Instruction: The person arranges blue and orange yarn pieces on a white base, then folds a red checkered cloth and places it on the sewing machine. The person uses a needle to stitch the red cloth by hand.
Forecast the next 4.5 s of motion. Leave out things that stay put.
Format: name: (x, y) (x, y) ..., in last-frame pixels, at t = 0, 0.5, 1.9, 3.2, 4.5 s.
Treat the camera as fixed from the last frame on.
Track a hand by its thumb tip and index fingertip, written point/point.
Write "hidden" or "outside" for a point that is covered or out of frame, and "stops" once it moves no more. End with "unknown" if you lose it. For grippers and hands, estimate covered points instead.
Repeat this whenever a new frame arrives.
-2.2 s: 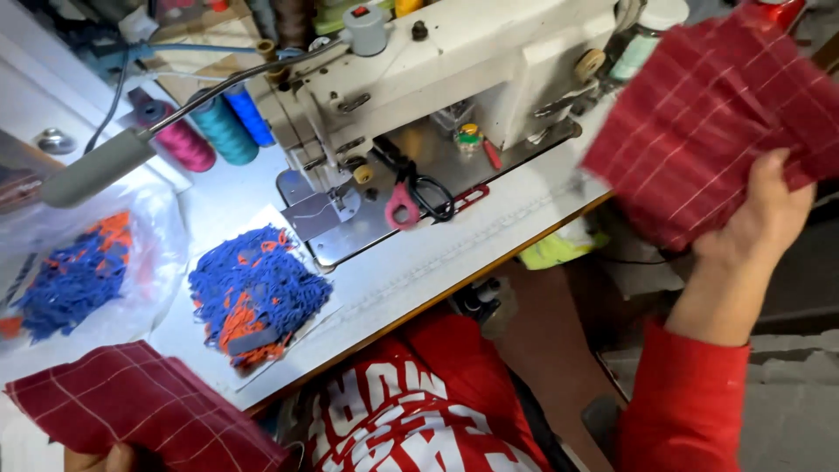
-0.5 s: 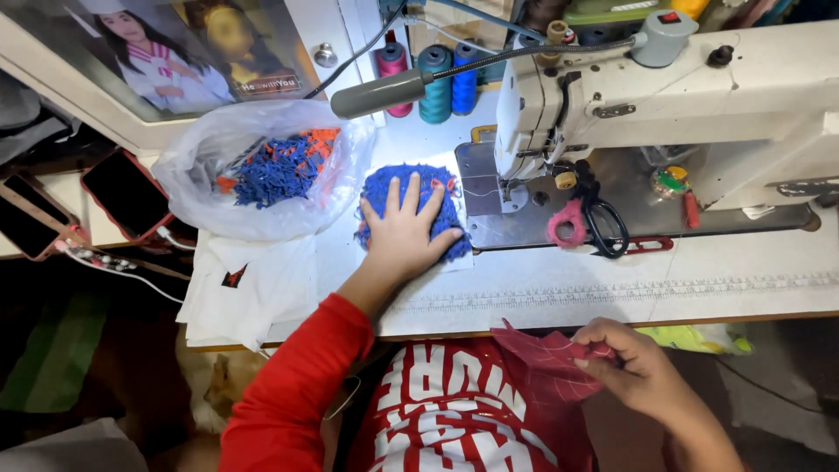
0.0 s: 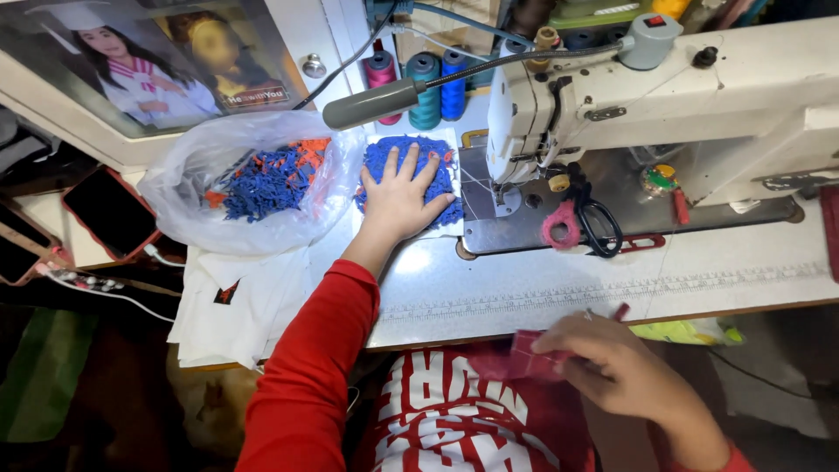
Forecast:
red checkered cloth square: (531, 361) (500, 286) (465, 288) (460, 304) (439, 299)
left hand: (453, 193)/(436, 155) (462, 239)/(470, 208) (402, 249)/(405, 245) (478, 282)/(484, 292) (466, 261)/(453, 269)
right hand: (557, 354)/(536, 350) (484, 243)/(472, 212) (524, 253)/(525, 240) (529, 281)/(533, 258) outside

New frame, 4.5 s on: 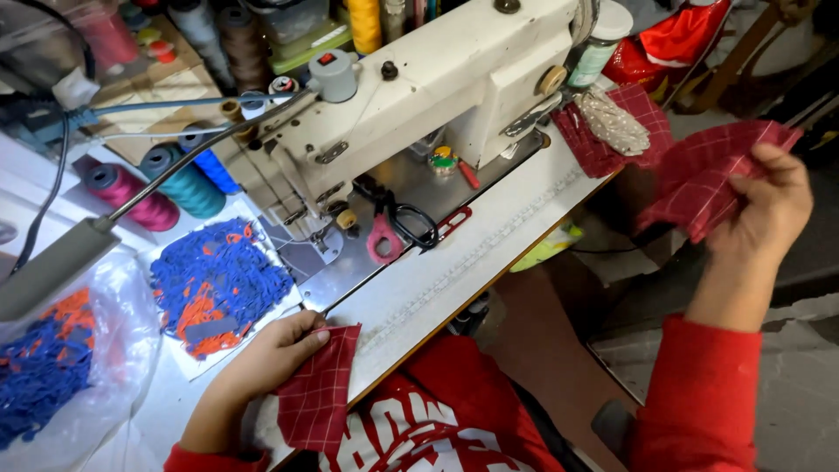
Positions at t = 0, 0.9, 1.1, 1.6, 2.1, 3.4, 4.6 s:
red checkered cloth square: (319, 387) (332, 366) (338, 361) (340, 378) (459, 362) (474, 370) (469, 371)
red checkered cloth square: (714, 177) (632, 109) hidden hidden hidden hidden hidden
white base with blue and orange yarn pieces: (220, 286) (220, 286) (220, 286) (220, 286) (214, 282) (274, 359) (264, 357)
left hand: (326, 332)/(317, 348) (331, 318)/(333, 326) (325, 324)/(330, 315) (311, 341)/(315, 326) (263, 292)/(240, 257) (327, 330)/(305, 305) (331, 303)/(323, 301)
right hand: (731, 178)/(759, 151) (580, 166)/(573, 154) (434, 327)/(402, 279) (370, 373)/(342, 347) (478, 361)/(453, 341) (479, 344)/(469, 347) (474, 345)/(466, 345)

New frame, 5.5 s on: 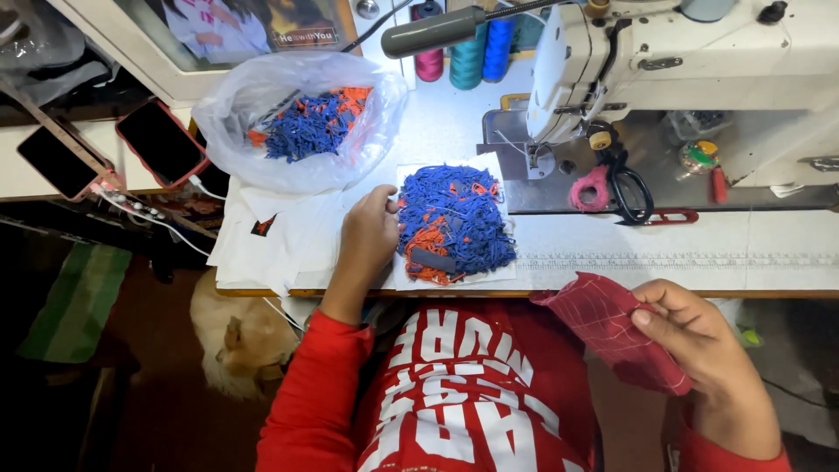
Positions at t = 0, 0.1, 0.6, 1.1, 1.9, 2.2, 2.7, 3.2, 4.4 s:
red checkered cloth square: (613, 330) (611, 330) (609, 330) (608, 332) (598, 333) (588, 340) (516, 331) (457, 225) (455, 217)
left hand: (384, 219)/(395, 193) (389, 217)/(399, 194) (386, 182)/(384, 169) (370, 172)/(382, 155) (373, 162)/(390, 153) (552, 314)/(558, 267) (475, 305)/(490, 299) (406, 176)/(408, 169) (397, 153)/(404, 147)
right hand: (636, 316)/(628, 309) (635, 316)/(628, 309) (632, 318)/(625, 310) (633, 320)/(628, 308) (613, 321)/(609, 310) (591, 326)/(582, 317) (564, 326)/(567, 314) (493, 165)/(485, 155) (496, 164)/(484, 153)

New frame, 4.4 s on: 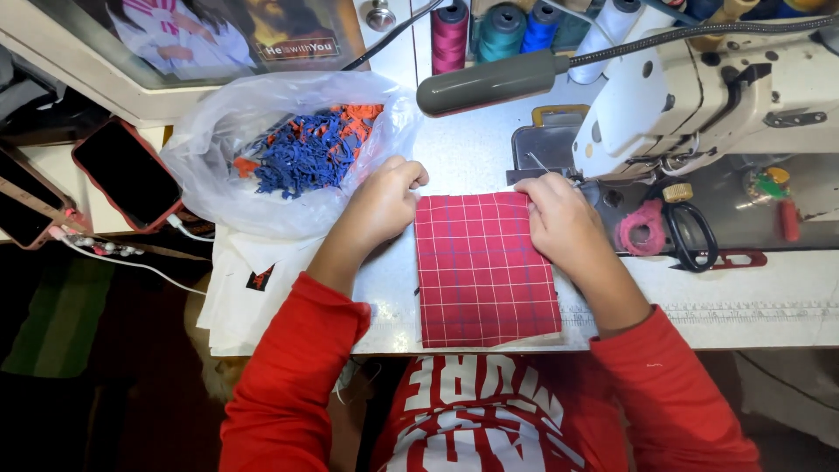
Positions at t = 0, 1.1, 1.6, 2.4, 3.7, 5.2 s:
red checkered cloth square: (485, 269) (486, 274) (471, 239) (468, 239) (470, 238) (460, 241)
left hand: (416, 195)/(423, 186) (499, 246)/(509, 215) (503, 260)/(514, 208) (505, 262)/(510, 202) (501, 251)/(508, 204) (502, 262)/(510, 241)
right hand: (531, 204)/(517, 190) (526, 196)/(519, 181) (561, 278)/(555, 267) (548, 296)/(546, 280) (438, 362)/(443, 298) (526, 256)/(531, 257)

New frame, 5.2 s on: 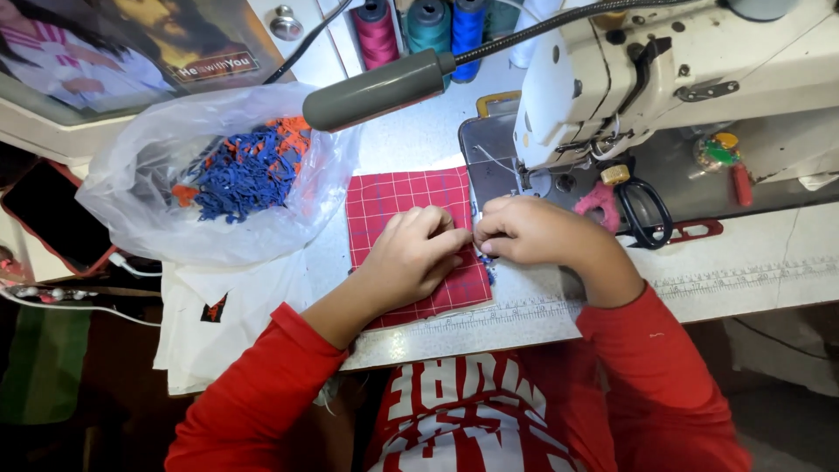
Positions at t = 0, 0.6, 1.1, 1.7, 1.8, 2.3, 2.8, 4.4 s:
left hand: (459, 261)/(464, 239) (467, 263)/(466, 218) (471, 276)/(467, 212) (472, 272)/(462, 206) (472, 273)/(462, 207) (470, 262)/(458, 200) (471, 263)/(458, 200) outside
right hand: (484, 252)/(489, 252) (479, 255)/(487, 255) (483, 271)/(488, 267) (484, 223)/(486, 223) (483, 217)/(482, 212) (474, 211)/(474, 202) (473, 204)/(464, 192) (442, 230)/(434, 192)

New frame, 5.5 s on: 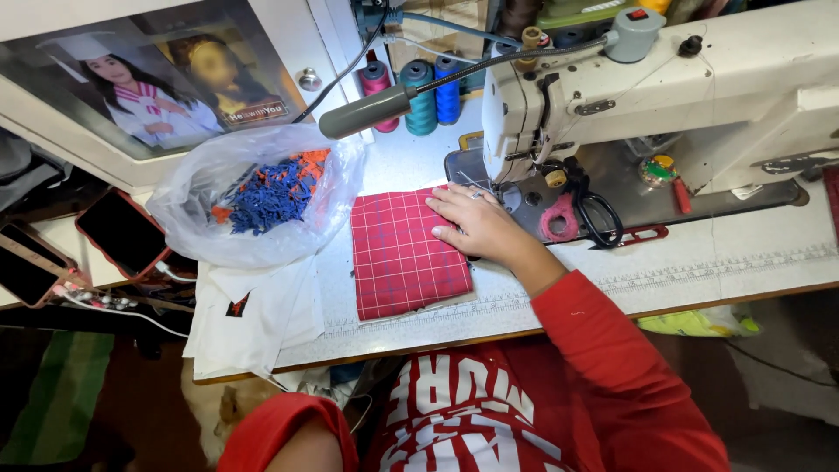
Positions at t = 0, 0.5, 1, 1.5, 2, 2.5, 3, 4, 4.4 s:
red checkered cloth square: (409, 252) (409, 253) (407, 248) (405, 244) (408, 253) (408, 251) (411, 252) (433, 268) (431, 266)
right hand: (433, 232)/(428, 204) (432, 233)/(427, 205) (437, 236)/(426, 206) (447, 211)/(436, 195) (446, 211)/(436, 195) (449, 212)/(435, 194) (458, 203)/(445, 190) (504, 258)/(515, 262) (505, 264)/(521, 268)

